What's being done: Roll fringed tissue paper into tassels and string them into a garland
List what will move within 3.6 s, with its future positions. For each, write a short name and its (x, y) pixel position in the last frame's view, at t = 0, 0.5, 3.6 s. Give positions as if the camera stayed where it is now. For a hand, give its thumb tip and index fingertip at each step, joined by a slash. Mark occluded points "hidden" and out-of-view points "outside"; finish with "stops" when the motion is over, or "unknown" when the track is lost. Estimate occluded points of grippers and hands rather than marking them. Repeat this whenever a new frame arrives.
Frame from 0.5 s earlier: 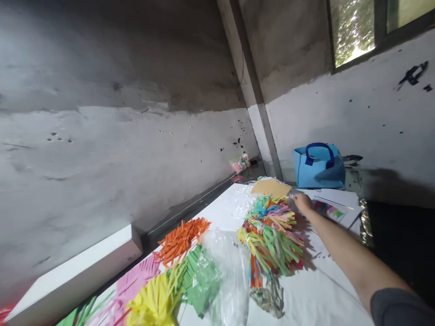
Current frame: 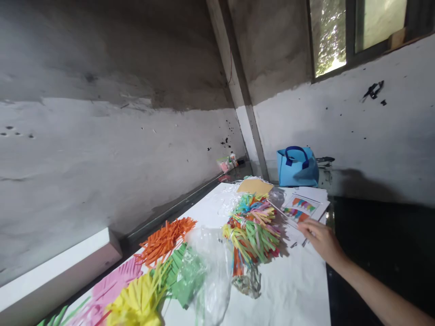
white string: (282, 214) outside hidden
right hand: (298, 224)/(297, 227) outside outside

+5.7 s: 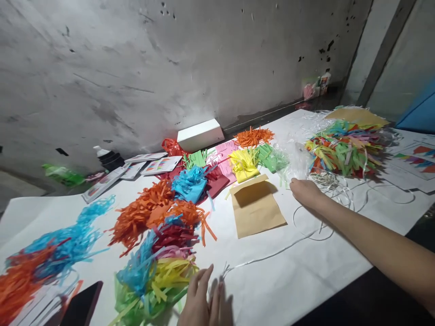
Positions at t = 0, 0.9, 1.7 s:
white string: (302, 235) (322, 231) (327, 240)
left hand: (219, 283)/(216, 267) (287, 271)/(290, 283) (296, 287)/(300, 302)
right hand: (285, 192)/(288, 188) (305, 279)/(299, 283) (301, 291)/(292, 275)

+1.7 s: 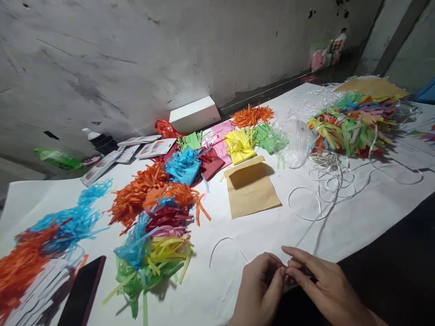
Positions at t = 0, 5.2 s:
white string: (321, 222) (241, 235)
green tissue tassel: (139, 279) outside
left hand: (285, 266)/(287, 279) (192, 300)/(188, 302)
right hand: (289, 268)/(281, 254) (200, 302)/(203, 313)

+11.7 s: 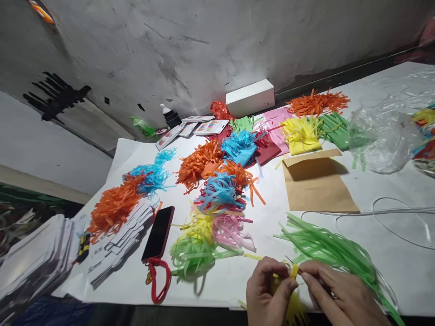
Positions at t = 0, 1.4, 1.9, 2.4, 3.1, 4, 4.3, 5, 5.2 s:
yellow tissue tassel: (285, 297) (296, 283) stops
pink tissue tassel: (231, 230) (217, 224) (276, 283) (279, 286) (278, 288) (279, 288) (282, 288) (279, 289) (278, 292)
left hand: (294, 279)/(284, 273) (246, 219)/(252, 223) (273, 253)/(273, 251) (274, 253)/(274, 249) (272, 254)/(271, 250) (278, 251)/(274, 253) (284, 258)/(278, 254) (284, 265)/(269, 246) (283, 267)/(267, 245)

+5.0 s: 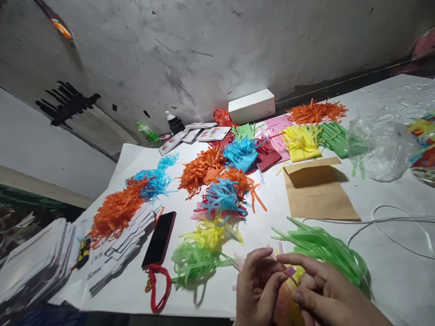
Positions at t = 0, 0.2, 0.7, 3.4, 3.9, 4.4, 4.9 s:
white string: (374, 222) (373, 222) (372, 222) hidden hidden (385, 234) (408, 229)
thin metal needle: hidden (282, 267) (293, 279) hidden hidden (296, 240) (305, 234)
pink tissue tassel: (282, 294) (281, 298) (278, 299) (354, 195) stops
red tissue tassel: (219, 208) (219, 208) (219, 208) (218, 198) (210, 180) (280, 255) (306, 262)
left hand: (286, 272)/(271, 253) (285, 274)/(269, 252) (285, 275)/(271, 254) (227, 214)/(233, 217) (197, 166)/(204, 157) (280, 229)/(276, 230) (296, 233)/(287, 234)

